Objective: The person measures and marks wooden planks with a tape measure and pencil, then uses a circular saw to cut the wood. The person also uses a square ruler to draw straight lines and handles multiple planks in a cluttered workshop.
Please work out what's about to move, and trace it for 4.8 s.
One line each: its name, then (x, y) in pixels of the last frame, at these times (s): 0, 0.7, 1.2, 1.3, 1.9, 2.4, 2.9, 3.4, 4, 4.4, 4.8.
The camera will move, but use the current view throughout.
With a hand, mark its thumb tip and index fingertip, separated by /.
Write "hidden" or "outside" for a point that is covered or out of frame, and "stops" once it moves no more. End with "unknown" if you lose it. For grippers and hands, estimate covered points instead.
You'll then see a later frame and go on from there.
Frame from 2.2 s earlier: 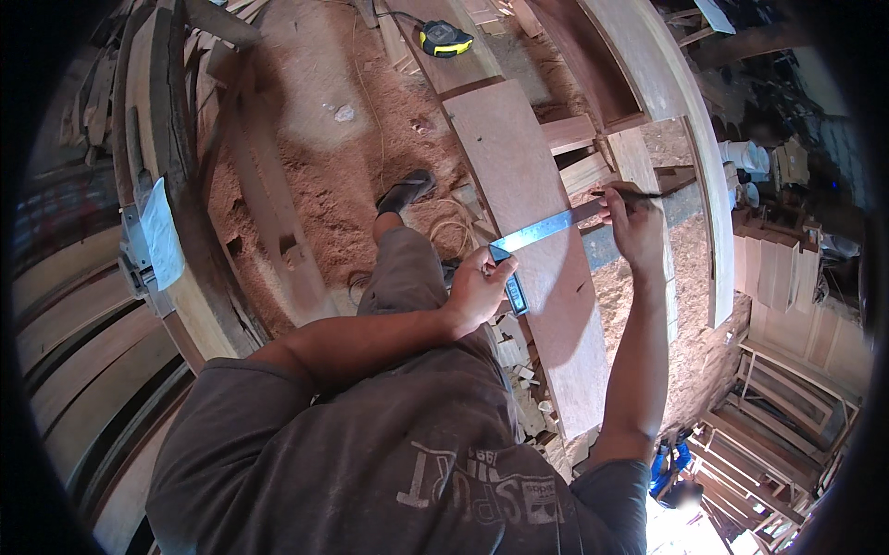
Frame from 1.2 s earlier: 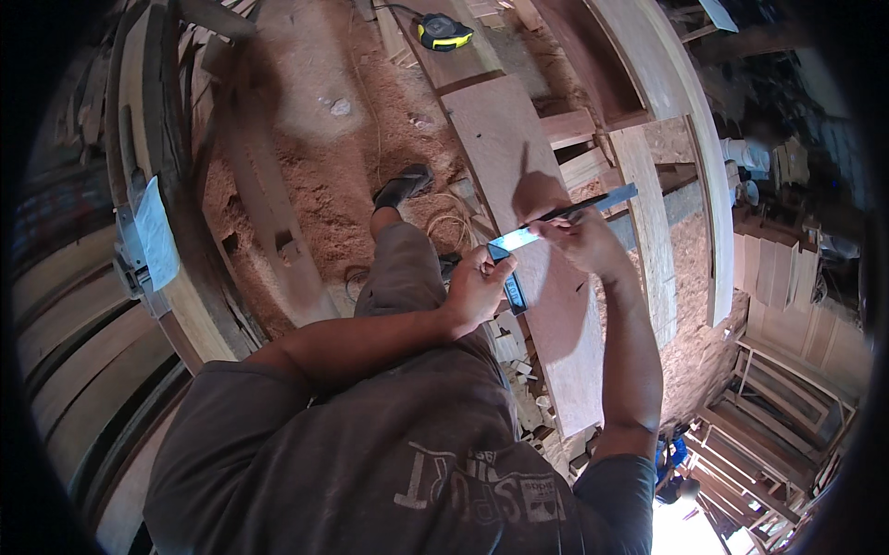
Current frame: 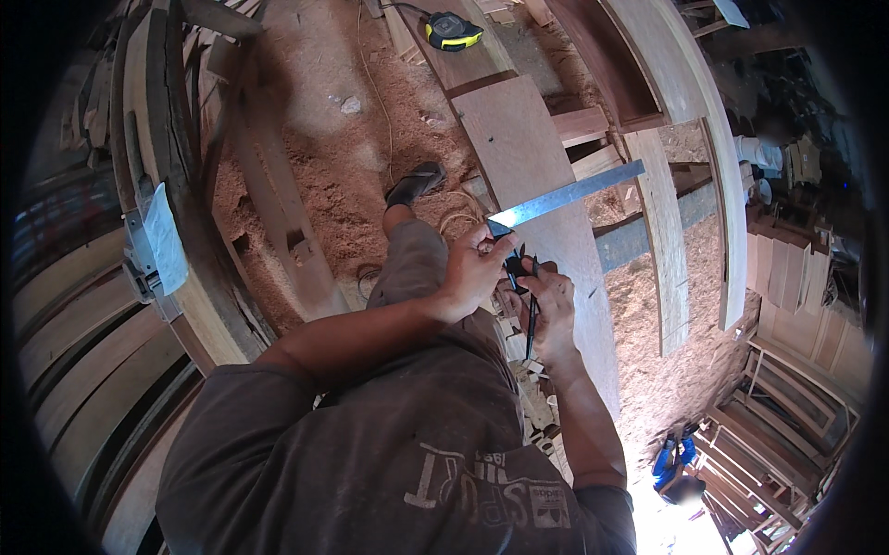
steel try square with black handle: (538, 207) (555, 197) (532, 207) (530, 204) (542, 216) (554, 345) (487, 341) (555, 396) (564, 407) (571, 404) (572, 403)
black pencil: (532, 311) (550, 181) (615, 159) (610, 155) (559, 315) (535, 381) (424, 342) (439, 357) (483, 397) (523, 409) (535, 410)
left hand: (512, 237)/(511, 241) (515, 230)/(515, 232) (512, 231)/(506, 240) (512, 233)/(505, 237) (507, 255)/(502, 249) (538, 317)/(551, 307) (486, 328)/(496, 327) (562, 382)/(569, 381) (571, 399)/(580, 396) stops
right hand: (516, 294)/(523, 277) (508, 199)/(506, 208) (581, 172)/(581, 176) (584, 168)/(587, 170) (542, 275)/(546, 258) (537, 351)/(573, 365) (460, 333)/(478, 354) (461, 367)/(466, 375) (505, 404)/(510, 395) (544, 411)/(552, 403) (555, 412)/(562, 405)

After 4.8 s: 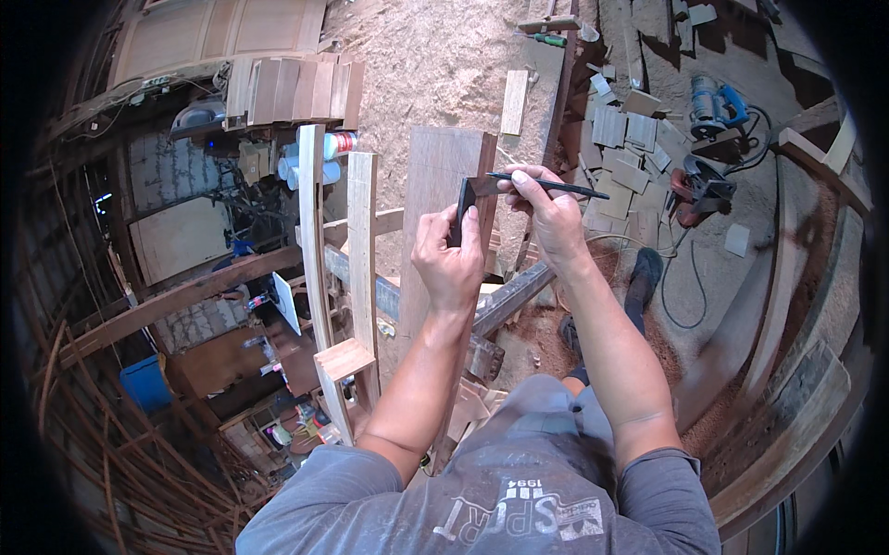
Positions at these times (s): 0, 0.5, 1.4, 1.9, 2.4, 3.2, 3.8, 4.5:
steel try square with black handle: (482, 186) (483, 186) (490, 152) (489, 153) (490, 152) (447, 413) (454, 406) hidden
black pencil: (553, 185) (544, 183) (572, 169) (547, 147) (546, 145) (580, 424) (508, 429) (483, 404)
left hand: (473, 211)/(462, 206) (474, 211)/(463, 206) (478, 176)/(465, 173) (478, 175)/(466, 172) (480, 174)/(466, 169) (423, 424)/(419, 417) (439, 416)/(435, 411) unknown
right hand: (518, 175)/(508, 169) (513, 176)/(500, 173) (543, 158)/(531, 153) (514, 139)/(502, 136) (510, 140)/(509, 136) (554, 398)/(552, 383) (484, 423)/(484, 409) (463, 402)/(459, 391)

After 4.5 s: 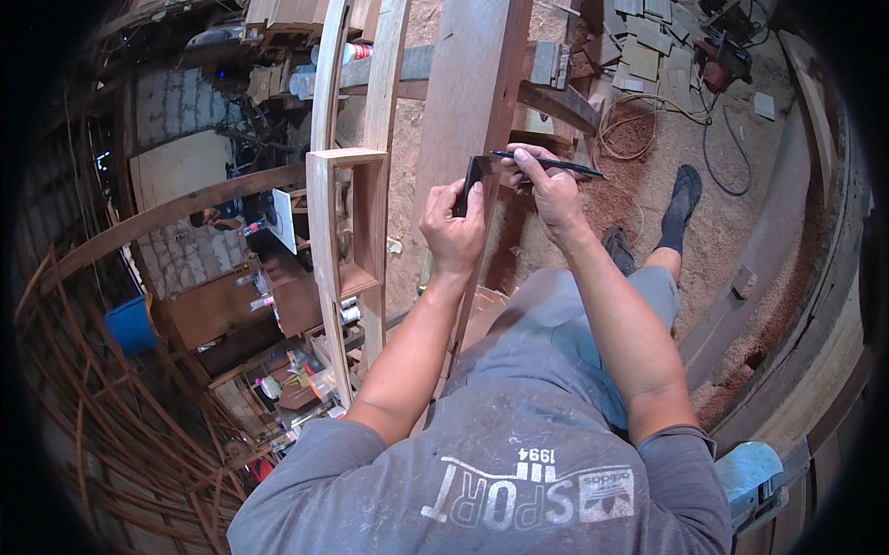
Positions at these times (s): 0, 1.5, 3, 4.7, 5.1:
steel try square with black handle: hidden (499, 136) (498, 132) (862, 250) hidden
black pencil: (547, 162) (576, 142) (550, 119) hidden hidden
right hand: (519, 152)/(510, 148) (543, 128)/(535, 129) (513, 112)/(509, 115) unknown

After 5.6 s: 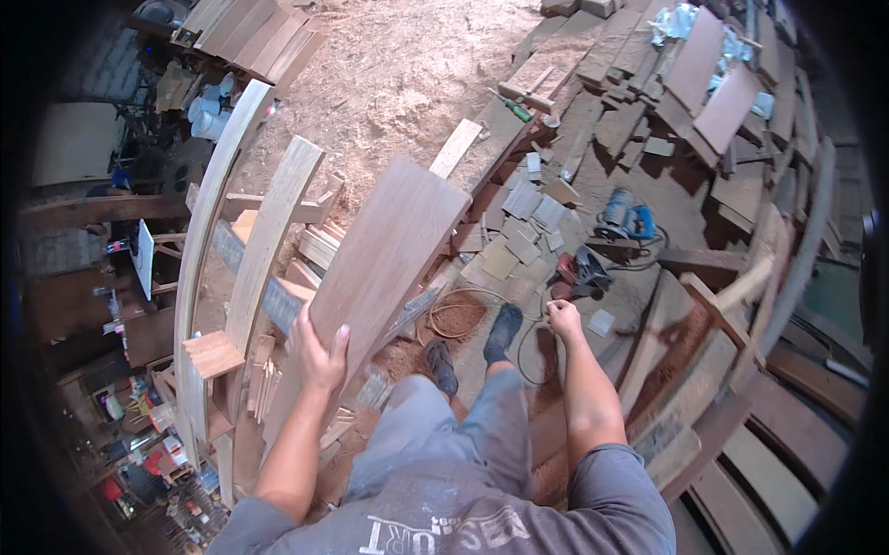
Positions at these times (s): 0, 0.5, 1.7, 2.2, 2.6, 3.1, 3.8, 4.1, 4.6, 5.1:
wide reddish-brown wooden plank: (347, 298) (309, 329) (359, 333) stops
red and blue circular saw: (581, 275) (579, 273) (552, 303) (516, 274) (496, 272) (494, 267) (483, 260) (479, 251) (457, 251) (442, 242)
left hand: (348, 330)/(308, 302) (326, 360)/(277, 334) (367, 292)/(329, 283) (364, 291)/(329, 285) (366, 287)/(330, 281) stops
right hand: (546, 302)/(548, 306) (552, 266)/(558, 259) (552, 346)/(569, 318) (526, 286)/(536, 269) (508, 269)/(508, 253) (510, 264)/(505, 248) (499, 256)/(494, 238) (497, 249)/(491, 226) (473, 242)/(464, 221) (451, 230)/(461, 224)

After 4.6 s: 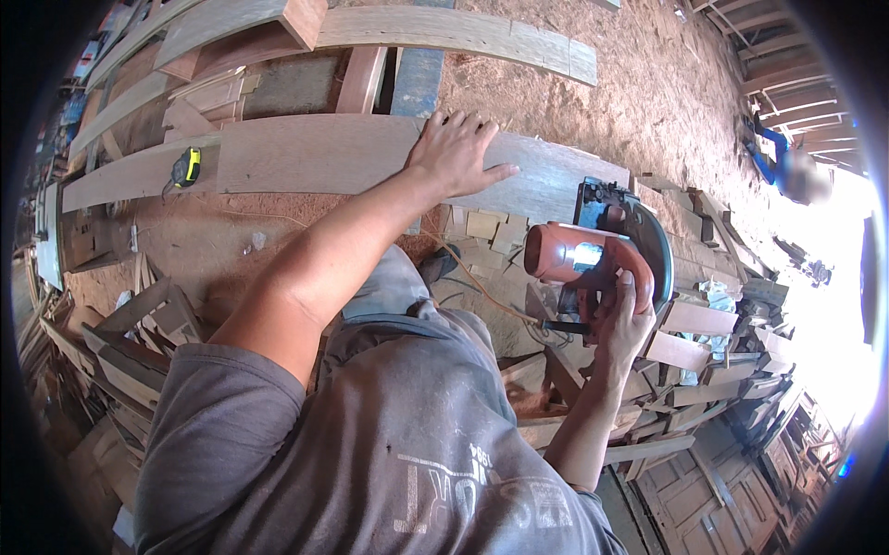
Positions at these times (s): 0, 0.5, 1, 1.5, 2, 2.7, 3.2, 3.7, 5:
red and blue circular saw: (604, 257) (606, 244) (610, 228) (610, 210) (615, 193) (614, 177) (618, 222) (576, 353) (535, 355)
left hand: (515, 171)/(490, 124) (513, 170)/(488, 123) (511, 171)/(490, 128) (510, 169)/(492, 126) (504, 172)/(491, 128) (501, 168)/(489, 127) (506, 165)/(488, 122) (492, 162)/(477, 114) (432, 163)/(429, 113)
right hand: (626, 273)/(624, 254) (630, 257)/(620, 252) (634, 240)/(623, 239) (639, 220)/(624, 227) (645, 201)/(627, 213) (642, 174)/(626, 191) (639, 223)/(634, 224) (588, 357)/(585, 352) (545, 350)/(542, 349)

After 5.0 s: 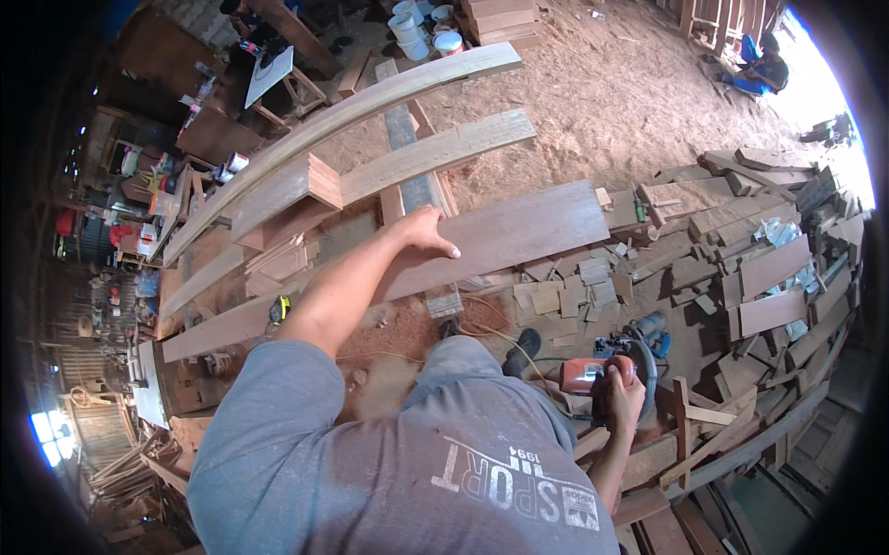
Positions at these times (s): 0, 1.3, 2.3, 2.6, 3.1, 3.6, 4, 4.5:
wide reddish-brown wooden plank: (447, 250) (454, 216) (516, 242) (515, 244) (519, 242) (514, 244) (508, 246) (503, 248)
red and blue circular saw: (608, 377) (613, 373) (617, 379) (626, 368) (612, 307) (614, 312) (604, 294) (601, 285)
left hand: (453, 256)/(440, 223) (414, 222)/(409, 224) (501, 250)/(502, 269) (503, 253)/(508, 272) (503, 229)/(482, 217) (507, 232)/(485, 219) (512, 232)/(490, 220) (515, 229)/(492, 214)
right hand: (615, 368)/(614, 370) (621, 363)/(619, 367) (625, 369)/(622, 371) (636, 363)/(637, 359) (613, 321)/(621, 314) (624, 328)/(628, 321) (616, 302)/(621, 296) (618, 287)/(617, 287)

